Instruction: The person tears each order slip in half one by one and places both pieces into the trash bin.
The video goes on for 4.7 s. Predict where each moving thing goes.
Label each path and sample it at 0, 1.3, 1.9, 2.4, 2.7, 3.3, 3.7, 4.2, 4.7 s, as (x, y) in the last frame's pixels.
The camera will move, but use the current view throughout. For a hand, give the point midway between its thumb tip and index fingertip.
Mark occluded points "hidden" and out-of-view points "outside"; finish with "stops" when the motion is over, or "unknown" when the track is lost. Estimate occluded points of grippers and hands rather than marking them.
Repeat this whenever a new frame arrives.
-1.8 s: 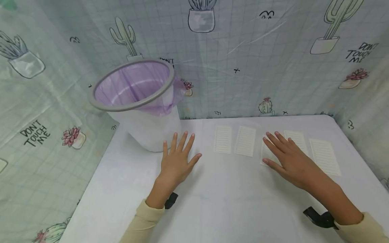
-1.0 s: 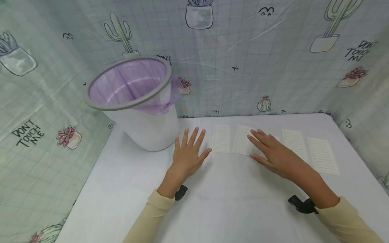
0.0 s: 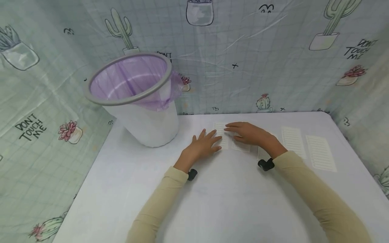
white lined order slip: (221, 137) (210, 141) (211, 142) (212, 148) (216, 146) (220, 149) (218, 149) (217, 145) (222, 142)
left hand: (220, 143) (206, 143) (206, 144) (207, 148) (212, 147) (215, 143) (214, 143) (213, 141) (219, 136)
right hand: (228, 134) (214, 144) (214, 145) (215, 151) (218, 148) (224, 143) (223, 142) (220, 142) (225, 137)

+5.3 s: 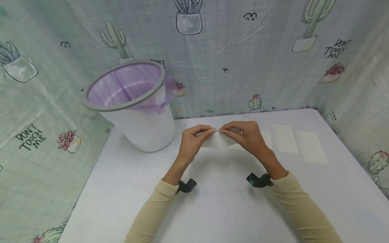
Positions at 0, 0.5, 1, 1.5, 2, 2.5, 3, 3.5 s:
white lined order slip: (217, 139) (216, 138) (214, 135) (216, 137) (203, 140) (193, 140) (181, 140) (168, 143)
torn half of white order slip: hidden hidden hidden hidden (227, 135) (239, 138) (269, 140) (267, 135)
left hand: (213, 131) (213, 129) (207, 126) (208, 130) (202, 128) (193, 129) (182, 130) (171, 134)
right hand: (221, 132) (220, 130) (221, 128) (223, 130) (227, 127) (240, 134) (266, 134) (260, 131)

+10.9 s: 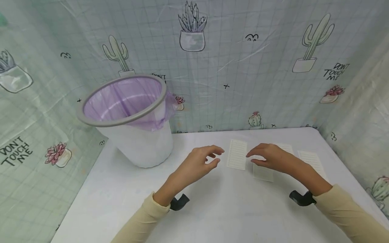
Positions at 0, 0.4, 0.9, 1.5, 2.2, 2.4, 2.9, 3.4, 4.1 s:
white lined order slip: (236, 155) (236, 155) (237, 155) (228, 158) (230, 163) (231, 163) (232, 164) (229, 167) (228, 165)
left hand: (220, 157) (231, 158) (234, 168) (224, 163) (225, 163) (225, 163) (228, 159) (227, 159) (225, 159)
right hand: (250, 160) (249, 158) (240, 157) (234, 164) (234, 165) (235, 164) (235, 160) stops

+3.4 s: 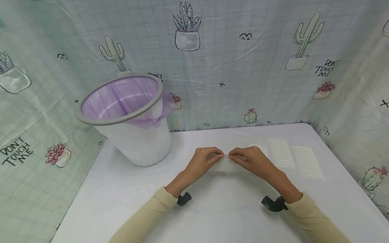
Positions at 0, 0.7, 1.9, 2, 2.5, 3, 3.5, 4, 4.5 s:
white lined order slip: (226, 163) (224, 161) (222, 158) (222, 158) (221, 154) (208, 151) (200, 152) (199, 152) (191, 147)
torn half of white order slip: hidden hidden hidden hidden hidden (230, 146) (241, 144) (248, 145) (252, 146)
left hand: (223, 156) (221, 155) (219, 147) (218, 148) (213, 144) (206, 144) (196, 142) (194, 141) (189, 137)
right hand: (229, 158) (228, 157) (227, 148) (226, 149) (229, 144) (228, 142) (244, 137) (247, 138) (250, 140)

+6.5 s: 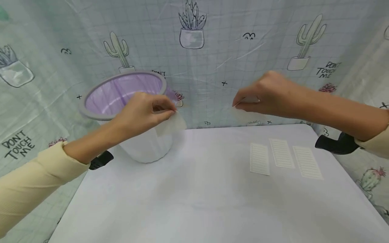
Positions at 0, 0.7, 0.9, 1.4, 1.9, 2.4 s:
white lined order slip: (171, 124) (173, 117) (173, 117) (163, 113) (155, 99) (150, 94)
torn half of white order slip: (247, 113) (228, 105) (225, 104) (221, 96) (211, 83) (203, 75)
left hand: (173, 114) (174, 106) (174, 106) (167, 99) (158, 84) (150, 78)
right hand: (237, 109) (220, 98) (217, 96) (214, 87) (202, 73) (194, 66)

